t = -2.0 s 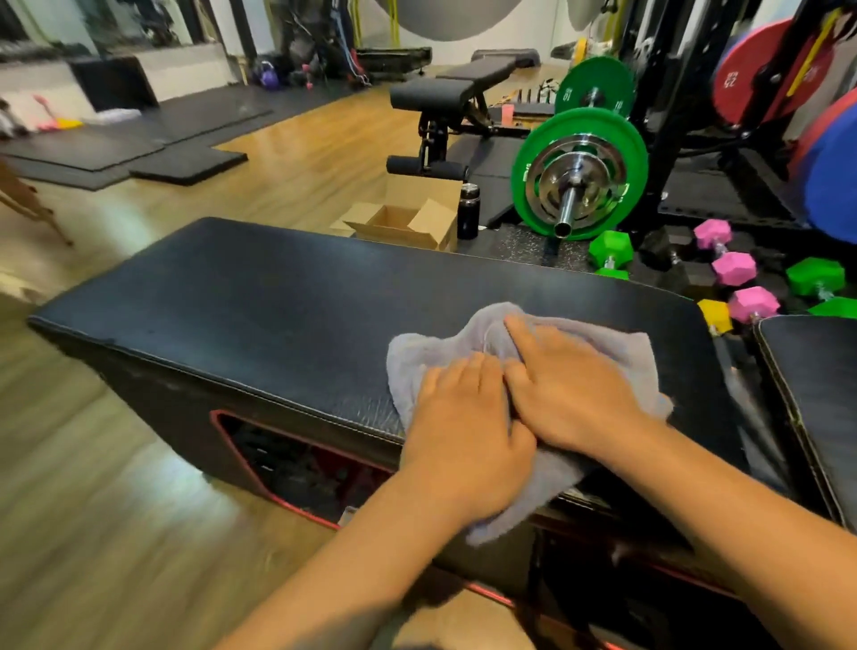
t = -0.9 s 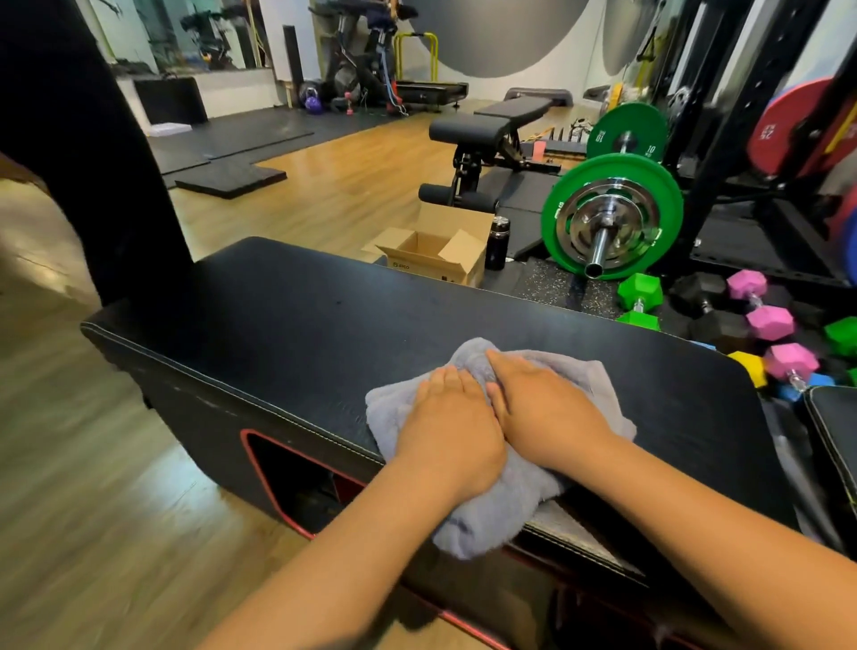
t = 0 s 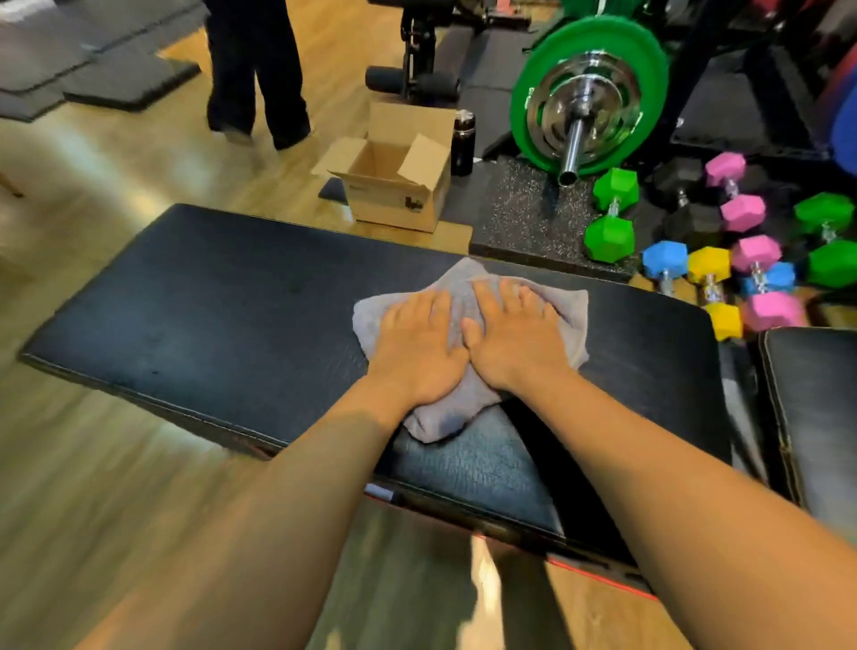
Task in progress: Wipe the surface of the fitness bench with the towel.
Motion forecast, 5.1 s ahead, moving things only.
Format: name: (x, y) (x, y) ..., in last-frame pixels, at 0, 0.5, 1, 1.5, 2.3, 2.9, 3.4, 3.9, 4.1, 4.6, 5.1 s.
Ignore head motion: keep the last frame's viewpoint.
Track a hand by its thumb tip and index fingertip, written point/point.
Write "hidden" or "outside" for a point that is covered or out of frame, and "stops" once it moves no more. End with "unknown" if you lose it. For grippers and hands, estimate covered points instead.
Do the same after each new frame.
gray towel: (469, 342) (505, 392) (502, 304) (492, 303) (541, 301) (586, 296) (438, 269) (348, 251) (327, 247) (335, 252) (467, 276)
left hand: (467, 325)/(449, 317) (489, 401)/(468, 360) (493, 305)/(479, 270) (486, 304)/(476, 272) (533, 300)/(516, 265) (561, 298)/(565, 261) (413, 266)/(425, 235) (319, 237)/(339, 217) (297, 234)/(317, 217) (331, 230)/(326, 236) (464, 251)/(452, 261)
right hand: (470, 320)/(481, 281) (510, 366)/(532, 331) (510, 284)/(525, 253) (505, 285)/(522, 261) (566, 285)/(579, 264) (592, 282)/(615, 271) (441, 254)/(468, 243) (353, 233)/(380, 225) (330, 229)/(355, 225) (342, 224)/(365, 219) (478, 243)/(495, 250)

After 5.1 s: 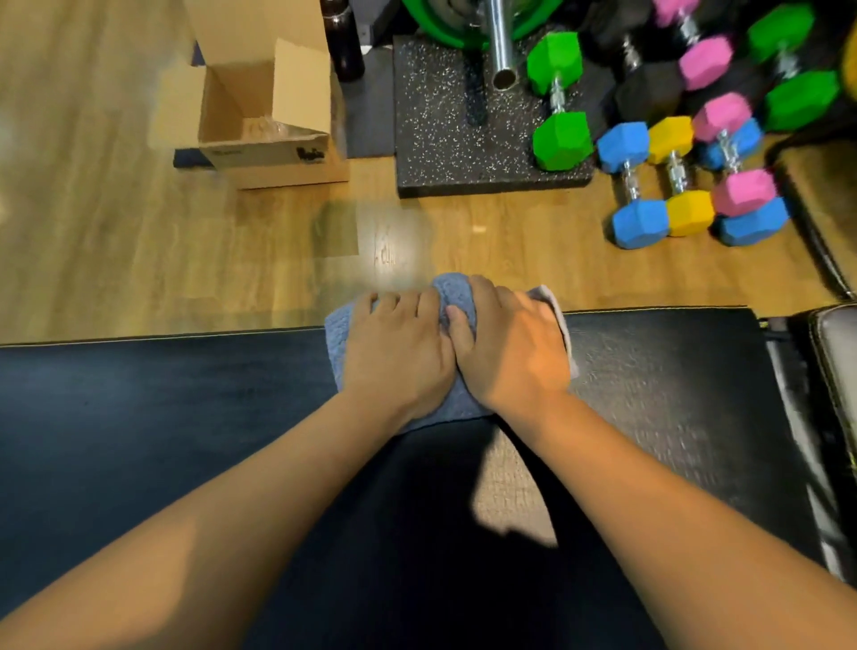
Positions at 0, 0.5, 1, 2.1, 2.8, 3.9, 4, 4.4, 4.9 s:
gray towel: (451, 352) (571, 344) (426, 348) (555, 345) (719, 357) (749, 606) (738, 613) outside (505, 642)
left hand: (438, 321)/(421, 325) (552, 298)/(540, 270) (404, 317)/(392, 303) (554, 301)/(526, 304) (774, 366)/(735, 290) outside/(780, 554) outside/(769, 573) outside/(729, 639) outside/(520, 641)
right hand: (455, 308)/(474, 296) (570, 291)/(596, 307) (412, 301)/(453, 318) (562, 292)/(587, 308) (771, 387)/(786, 360) outside outside outside outside/(581, 642)

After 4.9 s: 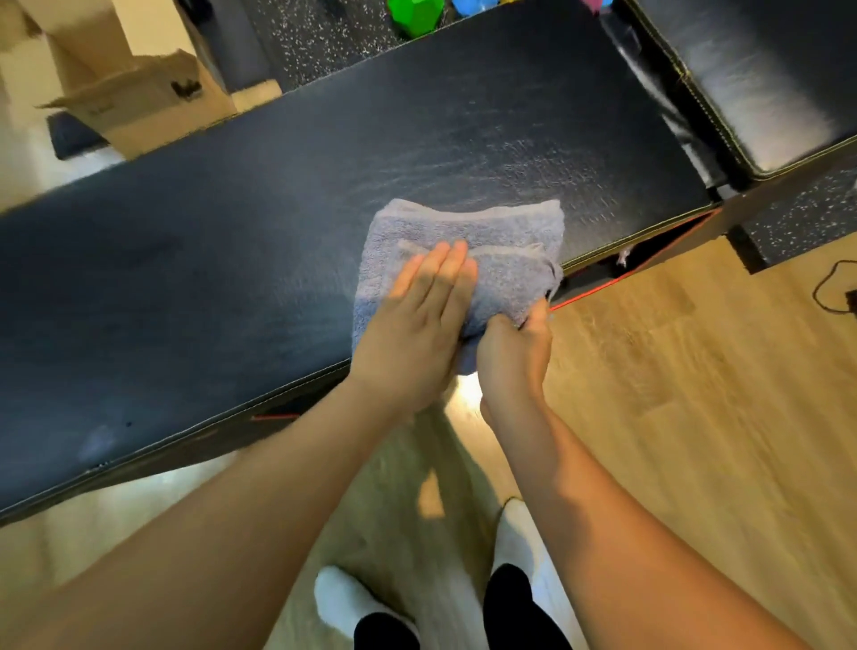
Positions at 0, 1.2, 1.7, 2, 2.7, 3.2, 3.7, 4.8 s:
gray towel: (458, 281) (246, 299) (206, 208) (197, 184) (226, 168) (204, 147) (52, 218) outside
left hand: (466, 321)/(463, 260) (227, 313)/(203, 260) (192, 208)/(150, 163) (173, 177)/(144, 134) (181, 134)/(189, 154) (181, 149)/(179, 161) (10, 223)/(27, 211) outside
right hand: (493, 321)/(522, 277) (202, 236)/(206, 211) (149, 141)/(160, 138) (149, 110)/(183, 128) (171, 112)/(170, 101) (158, 117)/(227, 140) outside/(78, 181) outside

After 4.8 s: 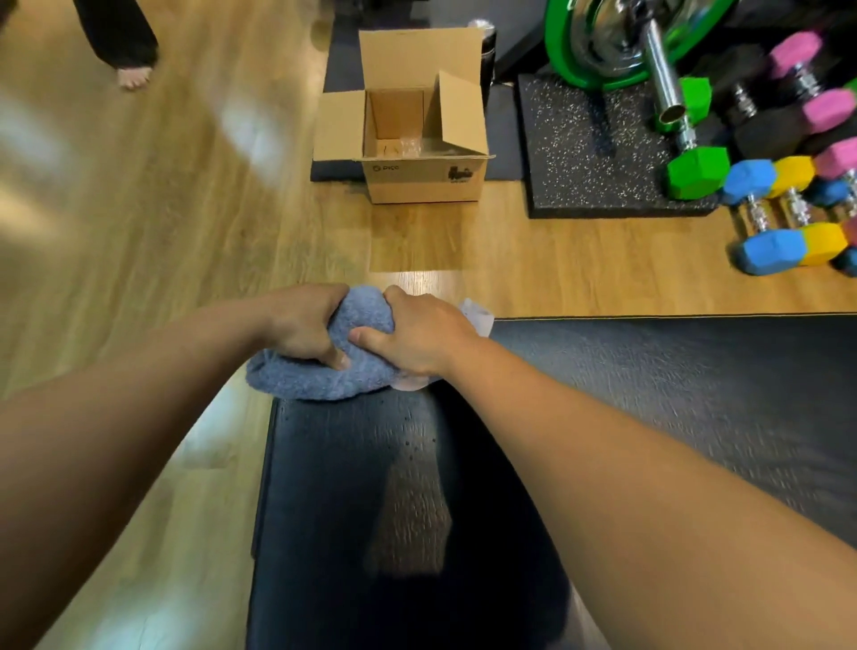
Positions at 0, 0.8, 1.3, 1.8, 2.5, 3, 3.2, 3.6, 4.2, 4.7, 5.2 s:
gray towel: (364, 344) (403, 346) (389, 339) (358, 341) (306, 588) (399, 625) (552, 624) (448, 646) (418, 573) (420, 414) outside
left hand: (350, 368)/(353, 316) (379, 364)/(369, 329) (382, 356)/(358, 337) (323, 319)/(328, 319) (245, 641)/(263, 632) outside/(318, 629) outside/(510, 596) outside/(399, 598) (398, 544)/(380, 477) (399, 344)/(390, 309) outside/(413, 576)
right hand: (351, 330)/(384, 303) (373, 323)/(418, 314) (359, 307)/(407, 326) (323, 306)/(362, 292) (243, 646)/(248, 543) outside/(405, 613) outside/(562, 599) outside/(450, 581) (415, 513)/(402, 458) (425, 332)/(415, 311) outside/(439, 574)

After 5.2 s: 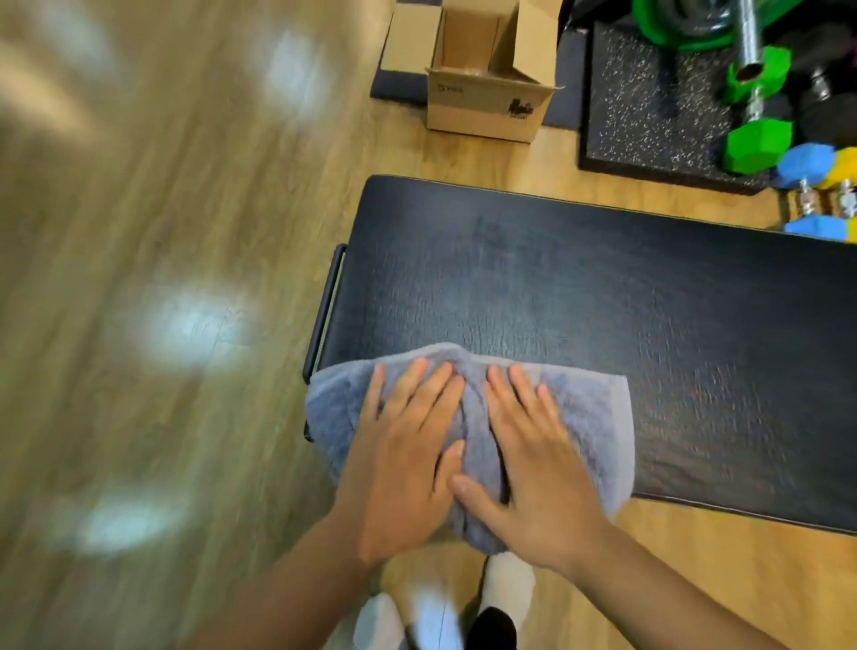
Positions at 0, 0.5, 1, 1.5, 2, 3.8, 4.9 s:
gray towel: (469, 436) (469, 329) (472, 265) (477, 321) (489, 438) (436, 420) (430, 202)
left hand: (457, 443)/(456, 381) (446, 270)/(448, 268) (446, 192)/(442, 184) (450, 295)/(454, 266) (498, 528)/(472, 407) (407, 452)/(388, 392) (397, 202)/(381, 163)
right hand: (452, 471)/(481, 380) (481, 270)/(476, 241) (477, 202)/(471, 198) (493, 291)/(488, 257) (499, 498)/(495, 434) (436, 454)/(439, 403) (417, 198)/(420, 176)

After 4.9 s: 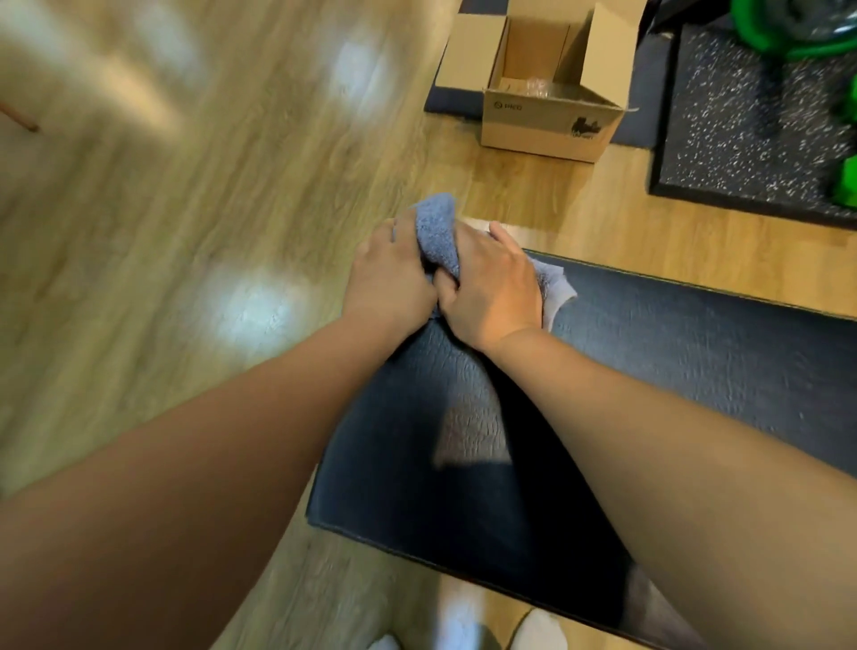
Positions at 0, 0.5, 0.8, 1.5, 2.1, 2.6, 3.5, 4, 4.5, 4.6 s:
gray towel: (462, 265) (550, 542) (621, 443) (724, 420) outside outside outside outside outside outside
left hand: (425, 264)/(412, 218) (469, 516)/(444, 506) (619, 449)/(600, 374) (695, 414)/(693, 340) outside outside outside outside outside outside
right hand: (446, 265)/(453, 237) (557, 548)/(589, 485) (638, 457)/(621, 403) (751, 457)/(745, 425) outside outside outside outside outside outside

